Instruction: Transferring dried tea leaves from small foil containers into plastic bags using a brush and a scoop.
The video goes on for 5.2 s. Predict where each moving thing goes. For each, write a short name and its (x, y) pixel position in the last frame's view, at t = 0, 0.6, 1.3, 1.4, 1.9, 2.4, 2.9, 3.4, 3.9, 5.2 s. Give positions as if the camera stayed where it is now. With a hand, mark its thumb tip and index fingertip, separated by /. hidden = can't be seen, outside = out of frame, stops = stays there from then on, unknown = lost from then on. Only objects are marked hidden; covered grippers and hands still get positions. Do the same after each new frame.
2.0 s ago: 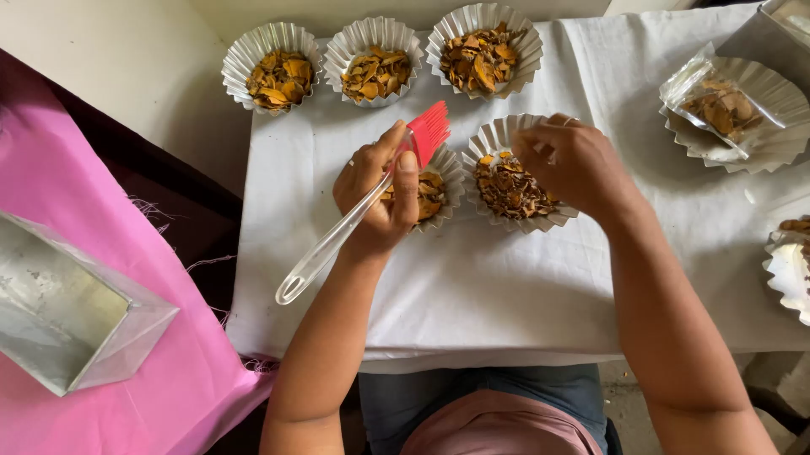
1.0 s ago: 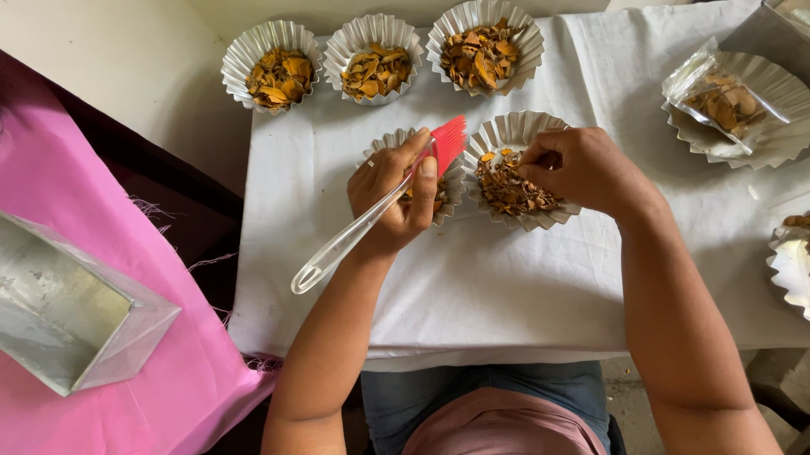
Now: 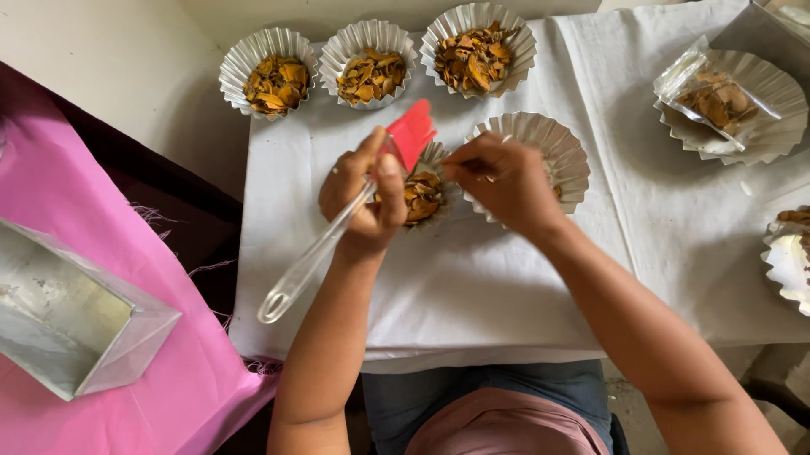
red silicone brush with clear handle: (352, 209) (357, 205) (373, 209) (380, 217) (410, 222) (360, 200) (362, 199) (370, 199) (379, 205) (359, 205)
small dried orange-brown tea pieces: (508, 190) (507, 187) (511, 188) (512, 187) (518, 188) (529, 180) (529, 180) (498, 185) (510, 189) (526, 189)
left hand: (385, 164)/(383, 134) (391, 156)/(387, 129) (411, 163)/(410, 136) (422, 178)/(424, 147) (467, 187)/(467, 154) (391, 157)/(380, 120) (393, 153)/(386, 122) (409, 156)/(405, 127) (421, 160)/(417, 135) (390, 160)/(383, 131)
right hand: (448, 174)/(448, 162) (502, 166)/(509, 141) (513, 161)/(515, 156) (508, 148)/(510, 143) (507, 134)/(503, 135) (418, 200)/(414, 200) (431, 197)/(429, 194) (500, 174)/(509, 169) (509, 156)/(509, 150) (418, 202)/(416, 193)

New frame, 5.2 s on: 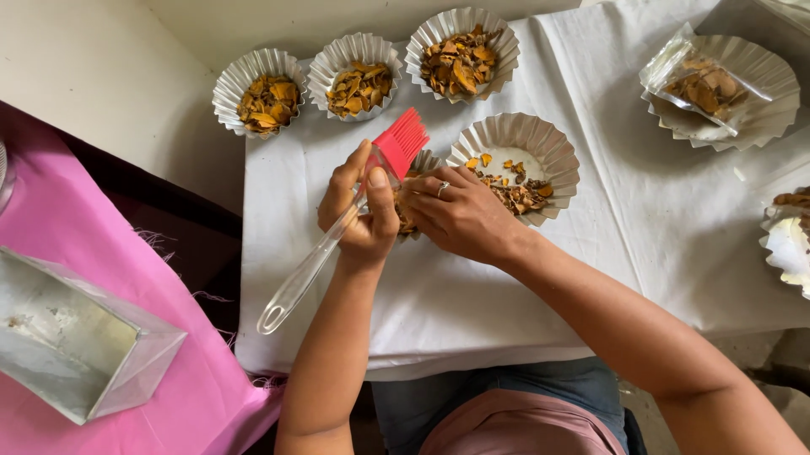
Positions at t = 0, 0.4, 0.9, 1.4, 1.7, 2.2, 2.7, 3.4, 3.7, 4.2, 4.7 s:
red silicone brush with clear handle: (347, 217) (345, 214) (351, 212) (357, 218) (389, 230) (342, 219) (354, 215) (368, 220) (396, 229) (357, 223) (351, 214)
small dried orange-brown tea pieces: (516, 191) (516, 191) (487, 191) (501, 194) (506, 195) (488, 202) (492, 188) (500, 192) (506, 196) (496, 193) (496, 193)
left hand: (373, 172)/(365, 143) (374, 167)/(366, 139) (380, 167)/(374, 140) (393, 170)/(385, 142) (438, 198)/(434, 171) (371, 179)/(364, 147) (388, 171)/(382, 144) (406, 177)/(401, 149) (445, 198)/(444, 171) (397, 184)/(394, 150) (384, 168)/(376, 139)
right hand: (407, 210)/(405, 201) (497, 141)/(492, 129) (493, 193)/(500, 185) (501, 178)/(505, 174) (498, 171)/(496, 161) (454, 175)/(448, 156) (499, 209)/(505, 186) (510, 180)/(504, 171) (494, 175)/(491, 155) (514, 149)/(509, 131) (471, 169)/(463, 151)

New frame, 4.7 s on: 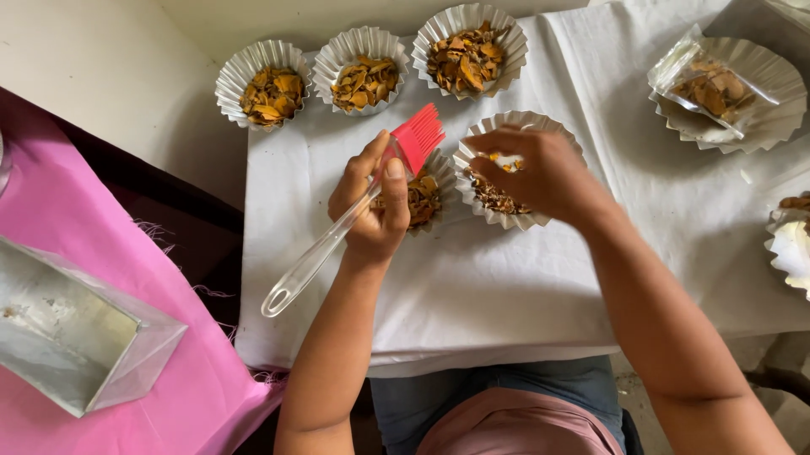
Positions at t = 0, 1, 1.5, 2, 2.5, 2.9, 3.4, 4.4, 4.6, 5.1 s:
red silicone brush with clear handle: (357, 209) (374, 214) (388, 220) (350, 206) (360, 208) (363, 213) (379, 219) (401, 228) (406, 225) (354, 216)
small dried orange-brown tea pieces: (496, 193) (503, 188) (510, 187) (535, 179) (493, 184) (492, 186) (501, 187) (508, 191) (508, 191) (519, 184)
left hand: (392, 163)/(384, 134) (413, 170)/(410, 141) (436, 187)/(434, 158) (380, 163)/(367, 132) (393, 162)/(386, 136) (399, 166)/(392, 140) (423, 179)/(417, 150) (450, 199)/(447, 170) (454, 188)/(456, 163) (378, 173)/(369, 145)
right hand: (477, 166)/(468, 147) (521, 176)/(516, 170) (516, 147)/(513, 142) (432, 183)/(413, 167) (498, 209)/(513, 183) (497, 186)/(510, 181) (509, 167)/(499, 155) (503, 132)/(493, 122) (513, 125)/(502, 113) (414, 198)/(401, 185)

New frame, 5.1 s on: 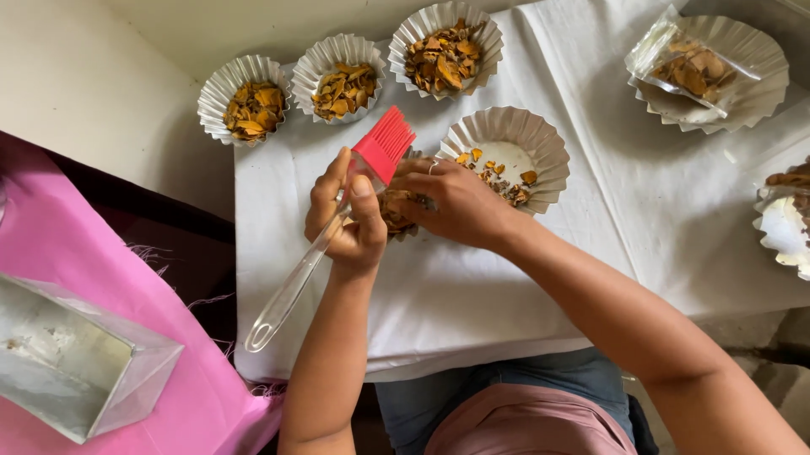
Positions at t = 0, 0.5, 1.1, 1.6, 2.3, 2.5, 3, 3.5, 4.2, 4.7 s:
red silicone brush with clear handle: (334, 226) (345, 225) (355, 228) (404, 233) (340, 227) (339, 225) (342, 225) (345, 226) (348, 235) (337, 227)
small dried orange-brown tea pieces: (501, 181) (471, 180) (488, 189) (495, 195) (489, 191) (488, 190) (471, 184) (486, 191) stops
left hand: (355, 182)/(343, 154) (377, 177)/(367, 149) (393, 179)/(387, 153) (445, 192)/(445, 168) (368, 179)/(358, 151) (367, 175)/(358, 150) (373, 173)/(365, 147) (378, 176)/(372, 152) (381, 190)/(372, 158) (363, 177)/(351, 150)
right hand: (398, 202)/(384, 190) (469, 202)/(462, 161) (482, 166)/(477, 160) (482, 175)/(472, 165) (423, 180)/(412, 169) (476, 158)/(472, 146) (480, 195)/(476, 178) (484, 177)/(483, 171) (488, 147)/(480, 133) (437, 163)/(432, 131)

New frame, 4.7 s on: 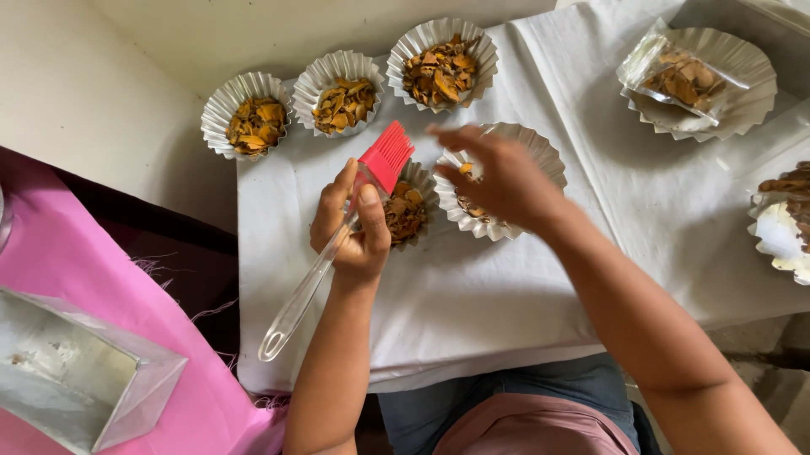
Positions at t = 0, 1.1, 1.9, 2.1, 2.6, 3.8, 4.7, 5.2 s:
red silicone brush with clear handle: (339, 238) (352, 236) (396, 251) (389, 243) (331, 241) (342, 236) (344, 237) (386, 249)
small dried orange-brown tea pieces: (471, 202) (492, 204) (496, 203) (494, 203) (503, 193) (470, 197) (474, 197) (492, 206)
left hand: (364, 189)/(352, 162) (384, 186)/(375, 162) (441, 216)/(439, 188) (430, 205)/(431, 180) (354, 189)/(338, 163) (368, 189)/(359, 164) (375, 189)/(363, 165) (432, 214)/(426, 188)
right hand: (436, 173)/(430, 141) (492, 173)/(486, 170) (492, 165)/(486, 159) (494, 160)/(488, 156) (400, 208)/(392, 204) (465, 206)/(460, 170) (482, 195)/(487, 186) (486, 182)/(479, 168)

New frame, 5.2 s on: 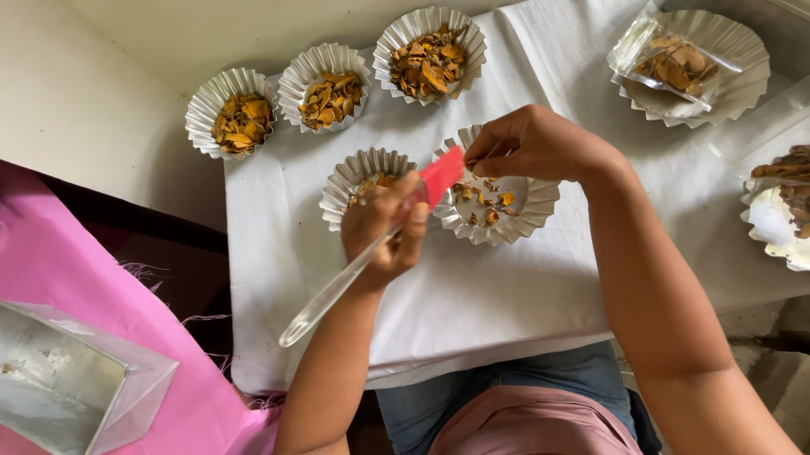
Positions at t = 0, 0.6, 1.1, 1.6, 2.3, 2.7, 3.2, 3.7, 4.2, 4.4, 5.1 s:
red silicone brush with clear handle: (376, 245) (333, 242) (332, 230) stops
small dried orange-brown tea pieces: (483, 198) (482, 201) (482, 201) (459, 184) (451, 179) (459, 174) (458, 173) (458, 173) (460, 175) (463, 178) (456, 186)
left hand: (421, 209)/(415, 181) (357, 195)/(346, 164) (362, 181)/(351, 158) (365, 180)/(356, 157) stops
right hand: (477, 174)/(469, 160) (438, 168)/(433, 147) (453, 175)/(453, 163) (471, 194)/(460, 165) (447, 181)/(447, 166) (458, 179)/(457, 164) (464, 181)/(461, 164) (465, 179)/(463, 169) (461, 180)/(459, 171) (466, 191)/(466, 179) (467, 188)/(480, 182)

